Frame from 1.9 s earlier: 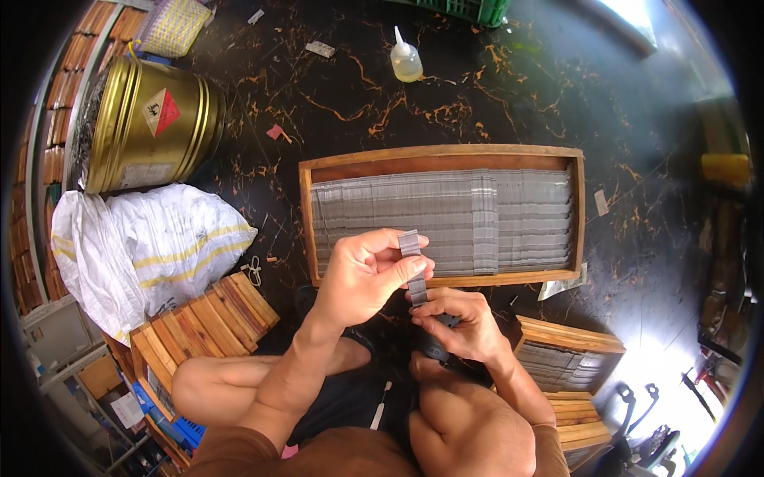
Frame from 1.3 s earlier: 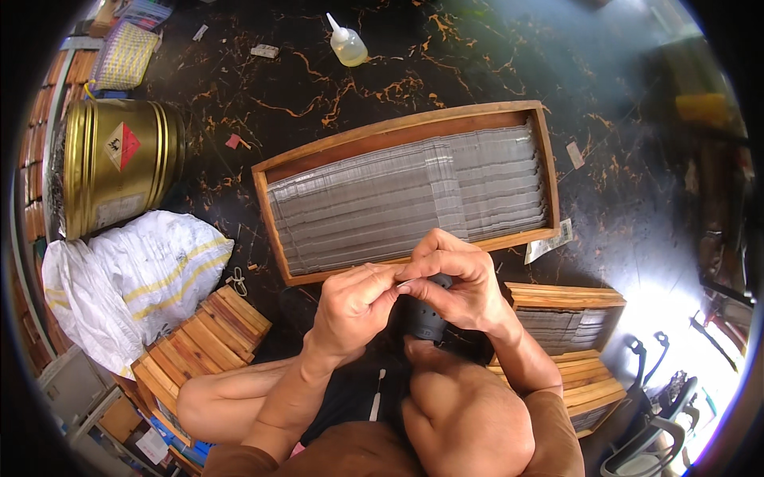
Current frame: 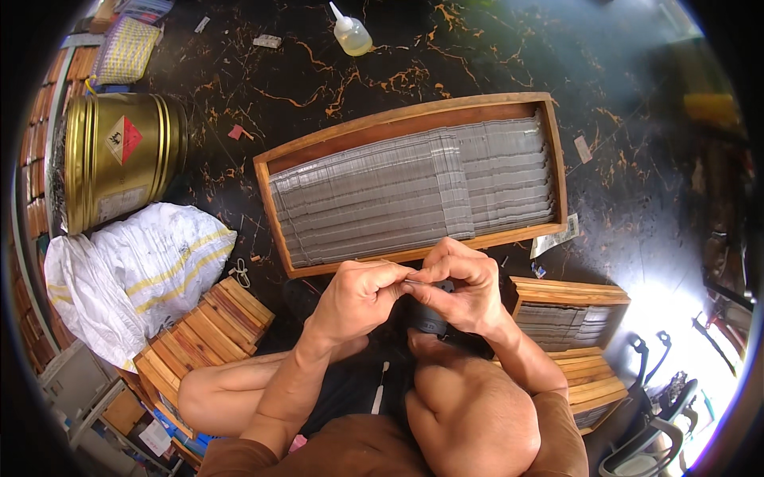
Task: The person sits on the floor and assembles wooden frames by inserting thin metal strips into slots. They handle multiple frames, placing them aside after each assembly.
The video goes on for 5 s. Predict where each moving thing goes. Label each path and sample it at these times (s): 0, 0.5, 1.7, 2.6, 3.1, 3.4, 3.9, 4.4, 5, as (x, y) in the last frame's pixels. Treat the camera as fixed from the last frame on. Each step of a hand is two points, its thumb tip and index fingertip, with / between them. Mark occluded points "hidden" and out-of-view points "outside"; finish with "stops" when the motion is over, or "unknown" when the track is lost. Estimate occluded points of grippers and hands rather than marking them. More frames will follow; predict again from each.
bundle of thin metal strips: (406, 281) (403, 280) (398, 281) (386, 269) (400, 295) (413, 303) (413, 308) (406, 306) (405, 299)
left hand: (402, 283)/(415, 272) (406, 277)/(408, 269) (385, 248)/(392, 247) (387, 257)/(389, 243) (413, 286)/(417, 277) (425, 301)/(429, 298) (427, 300)/(432, 298) (421, 295)/(426, 295) (417, 283)/(418, 280)
right hand: (409, 289)/(421, 283) (436, 298)/(441, 296) (411, 319)/(431, 317) (419, 330)/(413, 322) (423, 279)/(421, 280) (413, 266)/(414, 279) (413, 279)/(408, 279) (419, 277)/(420, 279) (418, 273)/(423, 271)

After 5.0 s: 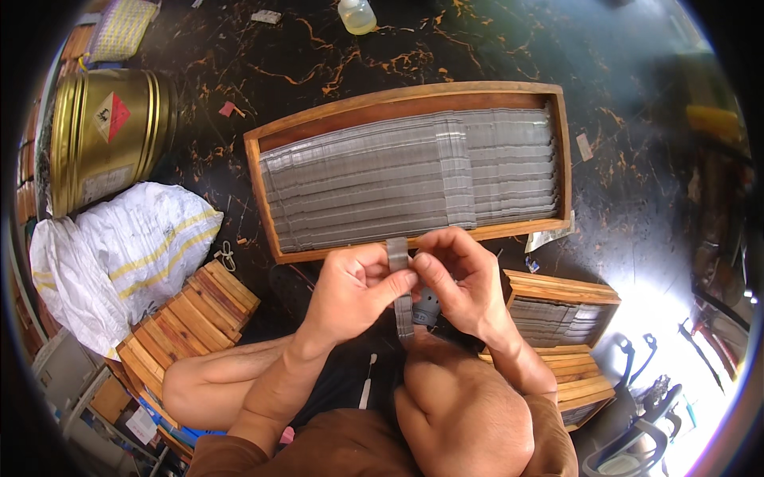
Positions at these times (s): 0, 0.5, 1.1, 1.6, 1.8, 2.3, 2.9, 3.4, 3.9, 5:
bundle of thin metal strips: (401, 290) (371, 258) (379, 271) (386, 273) (387, 272) (385, 262) (418, 257) (464, 246) (482, 169) hidden
left hand: (415, 274)/(416, 271) (376, 243)/(376, 229) (381, 244)/(376, 228) (389, 250)/(383, 226) (392, 251)/(384, 225) (397, 256)/(394, 237) (431, 270)/(439, 256) (465, 268)/(463, 253) (467, 306)/(478, 273) (234, 181)/(219, 149)
right hand: (417, 263)/(421, 261) (405, 325)/(400, 310) (399, 311)/(421, 304) (410, 316)/(421, 306) (411, 315)/(420, 303) (399, 310)/(416, 298) (432, 247)/(439, 213) (470, 211)/(464, 200) (474, 125)/(471, 117) (564, 167)/(563, 165)

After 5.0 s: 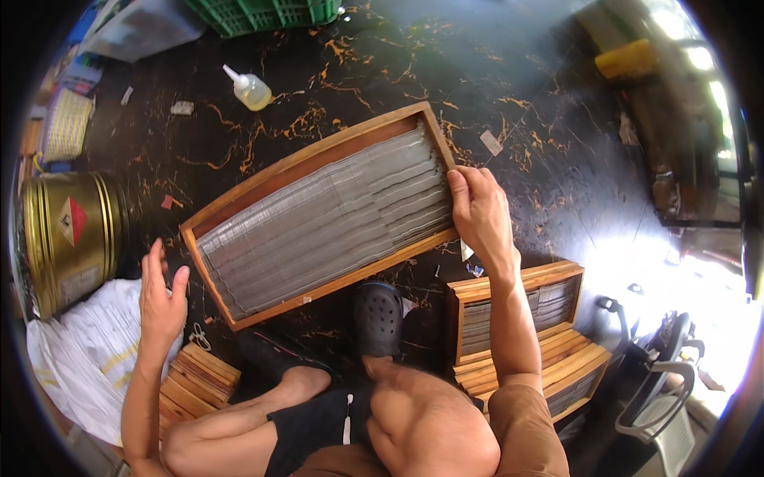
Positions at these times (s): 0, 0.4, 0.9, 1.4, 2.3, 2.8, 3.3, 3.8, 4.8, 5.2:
dark wooden tray of metal strips: (325, 219) (320, 210) (371, 222) (557, 456) (479, 440) (487, 413) (490, 424) hidden hidden hidden
light wooden tray of metal strips: hidden hidden (328, 221) (328, 221) (328, 221) (328, 221) (328, 221) (328, 221) (332, 258) (322, 280)
left hand: (181, 268)/(164, 243) (208, 268)/(216, 264) (128, 208)/(146, 177) outside/(499, 469) (438, 454)/(426, 452) (441, 433)/(428, 434) (391, 407)/(378, 390) (161, 240)/(173, 235) (204, 249)/(230, 240) (199, 241)/(220, 237)
right hand: (456, 173)/(459, 171) (447, 173)/(457, 185) (569, 263)/(558, 272) (616, 453)/(607, 450) (530, 448)/(530, 447) (542, 404)/(542, 403) (561, 409)/(568, 407) (577, 316)/(561, 277) (466, 256)/(455, 247) (449, 306)/(433, 298)

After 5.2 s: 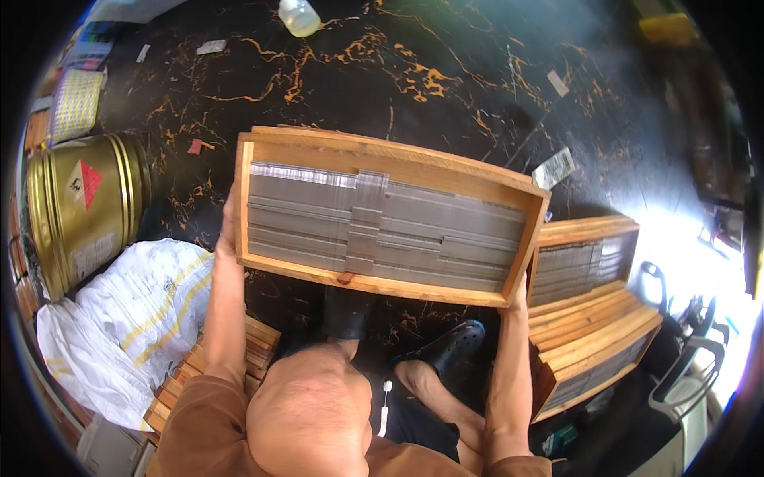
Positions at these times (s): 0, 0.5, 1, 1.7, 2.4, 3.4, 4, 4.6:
bundle of thin metal strips: hidden hidden hidden (369, 249) (326, 256) (326, 264) (331, 262) (324, 259)
left hand: (236, 181)/(262, 176) (358, 261)/(332, 259) (372, 272)/(334, 262) (378, 249)/(386, 232) (327, 234)/(329, 236) (331, 242)/(333, 242) (333, 243)/(337, 233) (324, 241)/(329, 233)
right hand: (519, 252)/(499, 245) (447, 213)/(450, 192) (391, 195)/(389, 176) (375, 234)/(384, 221) (355, 317)/(353, 308) (374, 281)/(371, 274) (360, 287)/(361, 272) (350, 326)/(349, 312)

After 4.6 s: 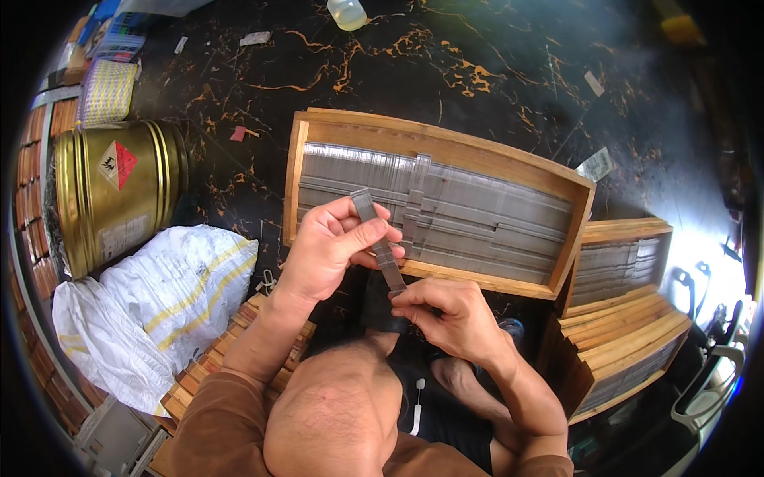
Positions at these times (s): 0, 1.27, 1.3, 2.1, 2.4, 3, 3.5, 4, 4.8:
bundle of thin metal strips: (378, 241) (390, 256) (391, 254) (363, 235) (385, 243) (452, 211) (437, 203) (435, 195) hidden
left hand: (381, 221)/(385, 215) (400, 238)/(399, 216) (400, 237)/(399, 214) (375, 234)/(377, 222) (398, 248)/(401, 234) (410, 263)/(406, 240) (430, 298)/(439, 268) (429, 290)/(435, 256) (297, 181)/(292, 181)
right hand: (401, 312)/(401, 298) (400, 312)/(416, 307) (396, 309)/(414, 305) (436, 224)/(437, 227) (437, 224)/(436, 220) (468, 156)/(466, 153) (443, 159)/(442, 154) (453, 163)/(459, 156) (566, 250)/(570, 254)

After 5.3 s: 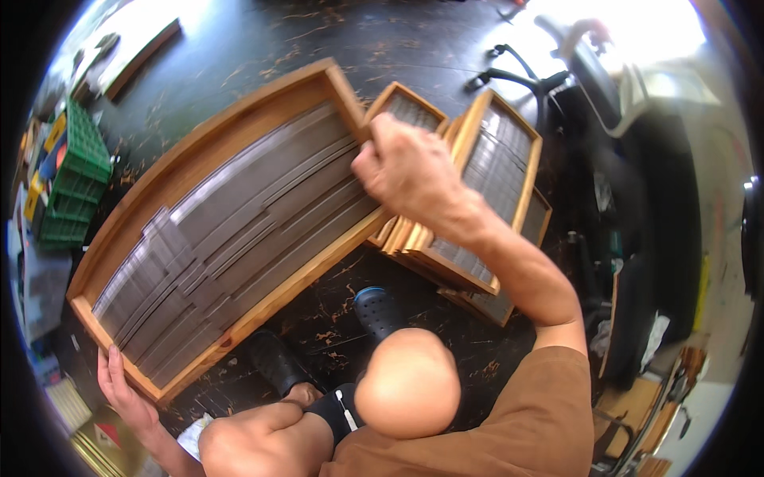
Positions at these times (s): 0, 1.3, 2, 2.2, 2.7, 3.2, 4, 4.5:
light wooden tray of metal strips: (233, 233) (519, 253) (515, 267) (515, 267) hidden hidden hidden hidden
half-filled wooden tray of metal strips: hidden (217, 291) (217, 291) (217, 291) (217, 291) (217, 291) (208, 268) (542, 231)
left hand: (109, 349)/(112, 329) (483, 312)/(482, 324) (196, 279)/(202, 283) (118, 311)/(122, 307) (253, 319)/(242, 310) (188, 322)/(183, 319) (144, 336)/(129, 318) (511, 276)/(485, 242)
right hand: (366, 148)/(381, 149) (546, 203)/(545, 195) (518, 103)/(518, 86) (337, 163)/(332, 151) (261, 287)/(261, 280) (263, 261)/(262, 251) (350, 171)/(359, 166) (634, 172)/(632, 164)

